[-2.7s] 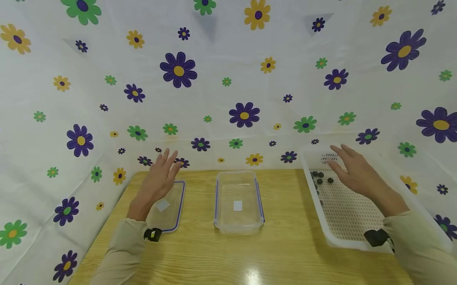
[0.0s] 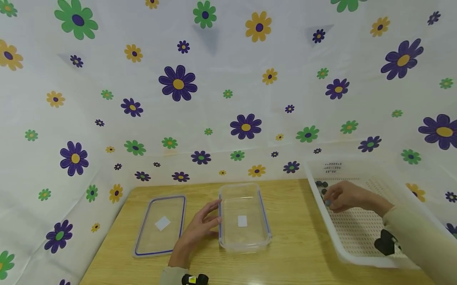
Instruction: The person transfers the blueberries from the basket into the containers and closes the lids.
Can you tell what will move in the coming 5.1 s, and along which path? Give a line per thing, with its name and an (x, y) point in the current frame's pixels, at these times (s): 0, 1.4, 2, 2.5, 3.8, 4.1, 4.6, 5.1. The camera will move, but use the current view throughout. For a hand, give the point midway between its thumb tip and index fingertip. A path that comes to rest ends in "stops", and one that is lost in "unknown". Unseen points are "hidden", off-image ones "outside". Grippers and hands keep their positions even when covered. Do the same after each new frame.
light blue blueberry: (328, 203) (286, 182) (260, 194) (245, 210) (227, 211) stops
right hand: (326, 203) (286, 183) (261, 194) (247, 208) (306, 156) (321, 155) (332, 177) (332, 187)

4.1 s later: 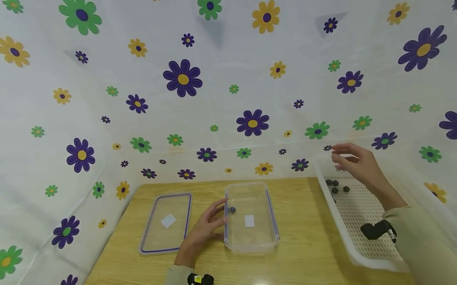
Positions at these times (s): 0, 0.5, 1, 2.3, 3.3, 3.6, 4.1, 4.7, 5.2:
dark blueberry: (346, 189) (346, 189) (344, 188) (310, 171) (253, 207) (252, 208) (243, 232) stops
right hand: (332, 152) (344, 176) (343, 187) (309, 171) (255, 205) (253, 208) (252, 207) (289, 174) (326, 157)

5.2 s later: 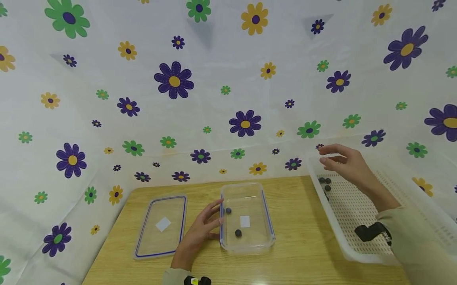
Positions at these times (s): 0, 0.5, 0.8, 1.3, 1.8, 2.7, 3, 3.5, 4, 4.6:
dark blueberry: (328, 188) (328, 188) (328, 188) (326, 187) (324, 171) (290, 171) (278, 178) (261, 190) (249, 204) (249, 204)
right hand: (317, 156) (323, 174) (326, 185) (326, 188) (320, 172) (290, 171) (280, 179) (263, 189) (250, 203) (250, 204)

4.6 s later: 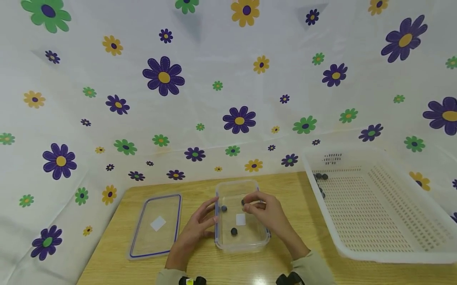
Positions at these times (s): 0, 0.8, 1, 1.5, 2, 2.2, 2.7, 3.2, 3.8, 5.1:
dark blueberry: (321, 190) (321, 190) (321, 190) (321, 190) (318, 191) (317, 192) (314, 193) (313, 168) (289, 168) (239, 202)
right hand: (245, 203) (285, 160) (304, 150) (317, 163) (321, 184) (316, 186) (311, 184) (311, 167) (293, 166) (245, 200)

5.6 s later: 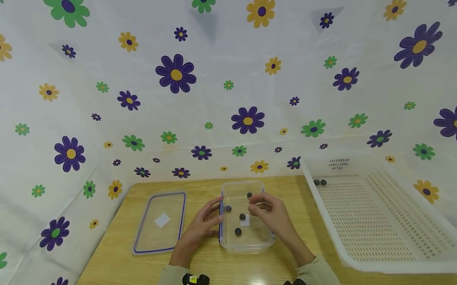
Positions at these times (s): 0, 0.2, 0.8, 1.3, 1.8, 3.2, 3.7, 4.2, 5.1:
light blue blueberry: hidden hidden hidden hidden hidden (320, 191) (312, 168) (289, 176) (251, 202)
right hand: (250, 202) (249, 203) (279, 171) (316, 161) (321, 184) (319, 189) (310, 168) (289, 175) (252, 202)

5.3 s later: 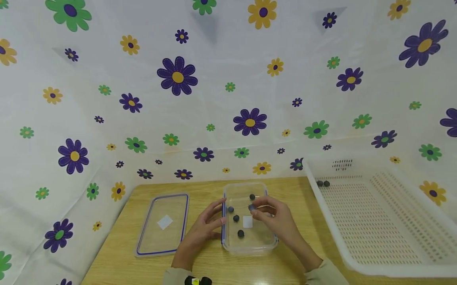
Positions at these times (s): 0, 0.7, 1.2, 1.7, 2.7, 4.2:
light blue blueberry: (251, 207) (247, 221) stops
dark blueberry: (326, 184) (326, 184) (326, 184) (326, 184) (326, 184) (332, 165)
right hand: (253, 206) (254, 204) (275, 177) (309, 154) (328, 169) (329, 163)

